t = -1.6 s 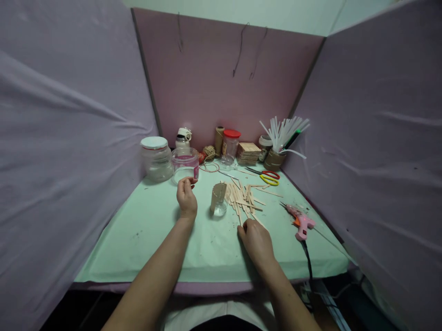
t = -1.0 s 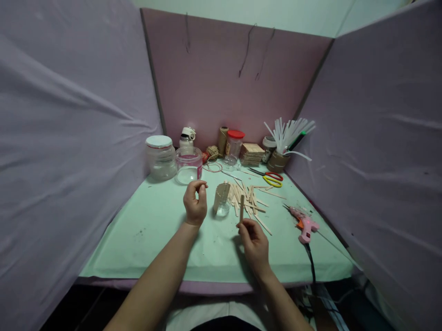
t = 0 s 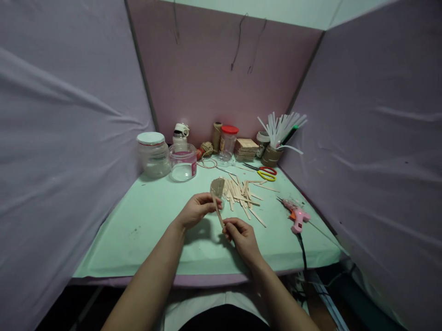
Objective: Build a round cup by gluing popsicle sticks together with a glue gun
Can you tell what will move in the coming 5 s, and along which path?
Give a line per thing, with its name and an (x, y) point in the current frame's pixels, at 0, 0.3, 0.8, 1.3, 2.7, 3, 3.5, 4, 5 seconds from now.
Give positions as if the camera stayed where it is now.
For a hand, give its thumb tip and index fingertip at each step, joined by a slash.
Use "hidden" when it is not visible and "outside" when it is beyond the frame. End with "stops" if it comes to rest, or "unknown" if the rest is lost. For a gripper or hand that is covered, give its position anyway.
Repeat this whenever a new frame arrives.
pink glue gun: (298, 216) (298, 216) (298, 214) hidden (252, 224) (250, 225) (255, 222) (263, 226) (268, 221)
wooden popsicle stick: (219, 214) (204, 200) (193, 176) (192, 176) hidden hidden hidden hidden (237, 247)
left hand: (218, 205)/(218, 202) (200, 190)/(202, 189) (196, 181)/(195, 181) (198, 184)/(198, 184) (216, 191)/(216, 192) (212, 185)/(212, 187) (218, 191)/(222, 186) (237, 238)/(238, 241) (240, 245)/(241, 246)
right hand: (226, 222)/(223, 223) (237, 221)/(232, 223) (293, 216)/(301, 227) unknown

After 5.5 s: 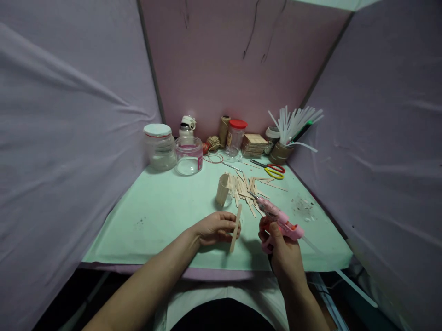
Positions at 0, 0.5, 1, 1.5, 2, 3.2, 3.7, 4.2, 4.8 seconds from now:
pink glue gun: (280, 222) (273, 234) (265, 229) (262, 228) (263, 228) (261, 229) (260, 230) (258, 231) (258, 233)
wooden popsicle stick: (235, 229) (226, 200) (232, 208) (232, 209) (232, 209) (231, 208) (229, 204) (227, 201) (224, 197)
left hand: (239, 227)/(238, 227) (229, 200)/(229, 200) (235, 208)/(233, 207) (233, 209)/(234, 208) (234, 210)/(234, 208) (233, 208)/(232, 206) (232, 205)/(230, 204) (231, 202)/(229, 201) (227, 196)/(226, 197)
right hand: (270, 220)/(261, 225) (266, 237)/(257, 227) (256, 231)/(250, 224) (255, 231)/(251, 231) (255, 232)/(251, 232) (253, 232)/(249, 228) (253, 234)/(245, 229) (252, 235)/(244, 230) (251, 236)/(242, 223)

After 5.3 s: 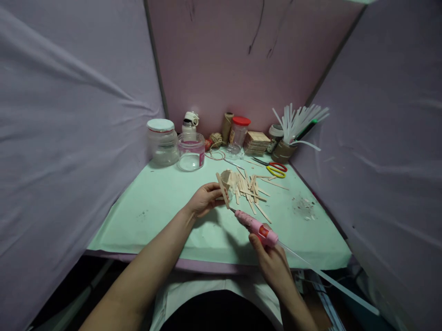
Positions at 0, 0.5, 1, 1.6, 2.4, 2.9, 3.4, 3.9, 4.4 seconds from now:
pink glue gun: (257, 229) (307, 209) (304, 209) (303, 213) stops
wooden popsicle stick: (223, 191) (219, 187) (219, 188) (231, 204) (238, 192) (238, 194) (232, 196) stops
left hand: (226, 189)/(225, 191) (222, 187)/(220, 187) (221, 188)/(221, 188) (234, 204)/(232, 203) (214, 185)/(217, 174) (228, 185)/(232, 185) (226, 183)/(230, 183) (226, 186)/(231, 181) (226, 190)/(230, 178)
right hand: (248, 232)/(240, 221) (302, 203)/(303, 208) (298, 213)/(301, 221) (239, 191)/(240, 195) (252, 185)/(248, 187) (254, 186)/(248, 188) (242, 189)/(237, 190) stops

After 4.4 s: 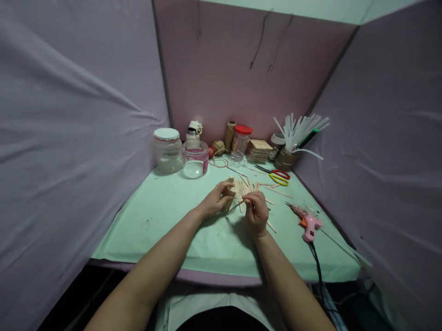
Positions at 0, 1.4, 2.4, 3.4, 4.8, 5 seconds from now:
right hand: (247, 200)/(243, 200) (249, 200)/(245, 201) (240, 203)/(236, 203) (239, 203)/(236, 202) (241, 201)/(238, 198) (242, 200)/(238, 197)

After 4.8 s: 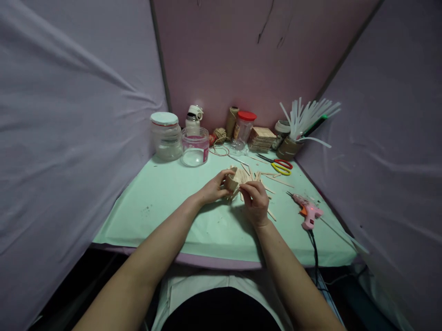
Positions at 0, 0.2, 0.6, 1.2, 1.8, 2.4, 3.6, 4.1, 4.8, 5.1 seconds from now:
left hand: (231, 194)/(235, 175) (231, 194)/(235, 175) (230, 194)/(235, 175) (231, 194)/(235, 175) (232, 195)/(236, 174) (232, 195)/(236, 173) (232, 182)/(221, 163) (232, 183)/(221, 162) (234, 195)/(226, 162) (234, 199)/(232, 173)
right hand: (242, 188)/(239, 185) (243, 188)/(239, 184) (244, 187)/(239, 183) (243, 185)/(239, 183) (242, 185)/(239, 183) (242, 185)/(239, 183) (237, 192)/(237, 177) (233, 194)/(235, 178) (238, 190)/(241, 176) (243, 186)/(240, 179)

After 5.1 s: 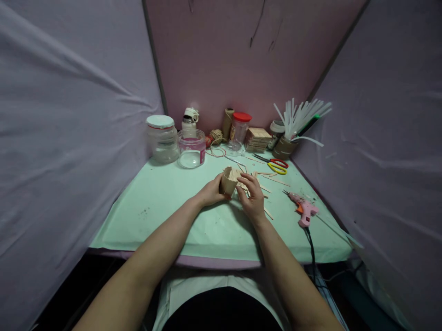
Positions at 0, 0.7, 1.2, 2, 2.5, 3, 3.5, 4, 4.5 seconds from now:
left hand: (231, 199)/(229, 173) (231, 198)/(229, 177) (231, 198)/(230, 178) (233, 199)/(227, 175) (230, 189)/(235, 176) (231, 189)/(234, 178) (232, 190)/(235, 180) (233, 192)/(230, 173) (231, 202)/(231, 183)
right hand: (239, 186)/(237, 179) (240, 185)/(235, 179) (240, 185)/(235, 179) (247, 183)/(251, 170) (232, 192)/(236, 174) (231, 192)/(234, 175) (230, 192)/(235, 176) (230, 194)/(237, 173) (230, 192)/(238, 171)

